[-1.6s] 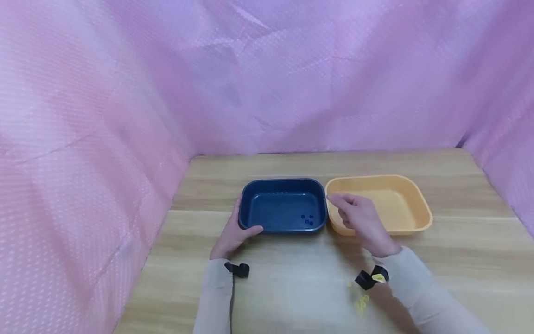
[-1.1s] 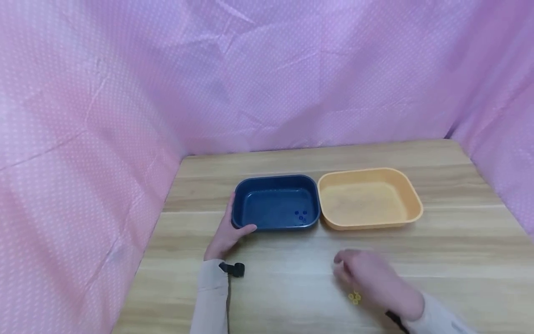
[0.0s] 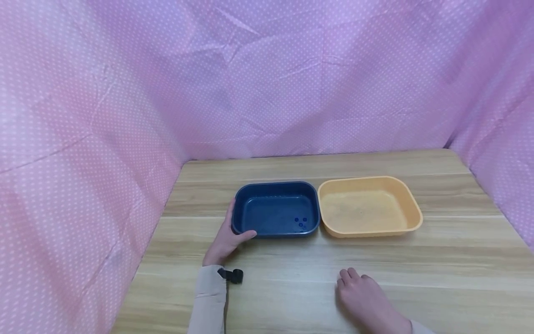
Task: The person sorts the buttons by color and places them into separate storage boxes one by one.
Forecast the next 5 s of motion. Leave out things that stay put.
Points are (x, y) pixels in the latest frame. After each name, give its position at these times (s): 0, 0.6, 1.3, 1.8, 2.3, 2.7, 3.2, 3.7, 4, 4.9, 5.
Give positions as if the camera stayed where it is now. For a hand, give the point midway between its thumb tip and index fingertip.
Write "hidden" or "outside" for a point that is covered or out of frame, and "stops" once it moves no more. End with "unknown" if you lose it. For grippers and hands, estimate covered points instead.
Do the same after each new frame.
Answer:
small yellow button: hidden hidden (351, 235) (362, 218) (367, 213) (359, 229) stops
small yellow button: hidden hidden (350, 306) (350, 306) (350, 306) (350, 306) hidden hidden hidden hidden (349, 263)
right hand: (348, 292) (346, 292) (353, 241) (365, 224) (369, 220) (372, 217) (350, 310) (355, 313) (353, 312) (349, 285) (352, 269)

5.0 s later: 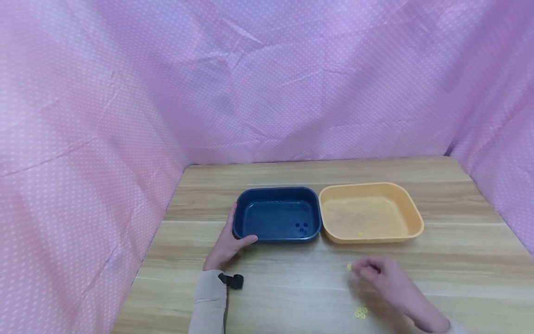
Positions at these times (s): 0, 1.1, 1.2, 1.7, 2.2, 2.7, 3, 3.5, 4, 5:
small yellow button: (350, 267) (375, 225) (377, 222) (368, 230) stops
small yellow button: (363, 315) (363, 315) (363, 315) (363, 315) (363, 315) hidden hidden hidden hidden (380, 220)
right hand: (353, 274) (379, 230) (381, 229) (383, 225) (371, 249) (359, 323) (362, 317) (356, 312) (358, 309) (384, 228)

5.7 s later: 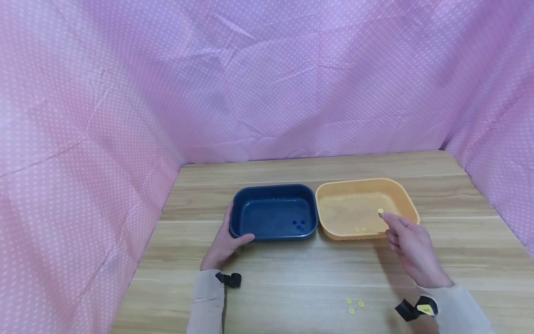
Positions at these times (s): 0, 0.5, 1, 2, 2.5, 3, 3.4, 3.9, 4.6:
small yellow button: (380, 211) (376, 213) (371, 215) stops
small yellow button: (352, 311) (352, 311) (352, 311) hidden hidden hidden hidden hidden (358, 227)
right hand: (384, 219) (384, 218) (360, 250) (352, 305) (341, 322) (348, 319) (343, 322) (348, 305) (360, 235)

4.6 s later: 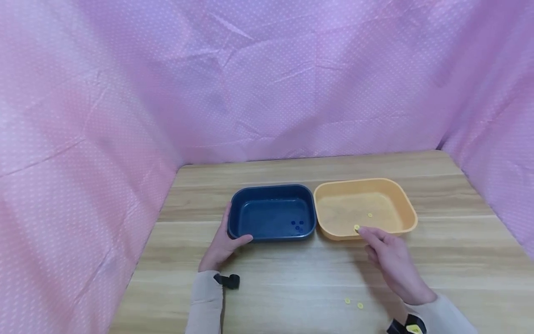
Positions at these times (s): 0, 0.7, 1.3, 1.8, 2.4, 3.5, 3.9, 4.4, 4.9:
small yellow button: (360, 305) (360, 305) (360, 305) hidden hidden hidden (350, 285) (371, 223) (372, 218)
right hand: (359, 235) (367, 228) (372, 223) (354, 304) (366, 305) (365, 310) (356, 288) (377, 233) (377, 228)

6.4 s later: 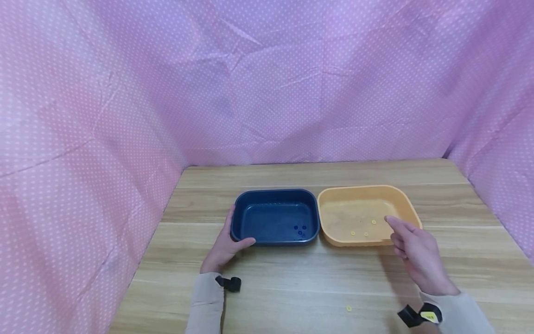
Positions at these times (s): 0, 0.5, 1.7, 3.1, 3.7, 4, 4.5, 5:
small yellow button: (350, 308) hidden hidden (338, 281) (363, 218) (365, 216) (370, 213) (369, 212)
right hand: (387, 223) (344, 307) (347, 309) (341, 285) (368, 227) (369, 224) (374, 223) (378, 219)

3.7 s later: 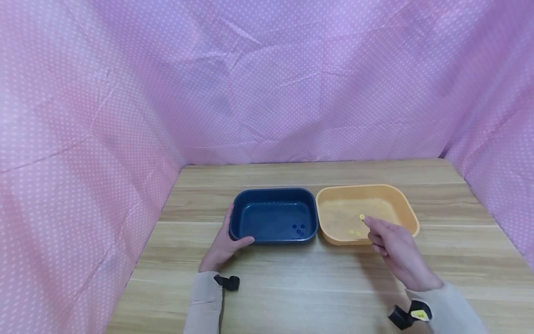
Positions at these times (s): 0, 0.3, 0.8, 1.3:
right hand: (367, 227) (368, 223) (373, 223) (377, 219)

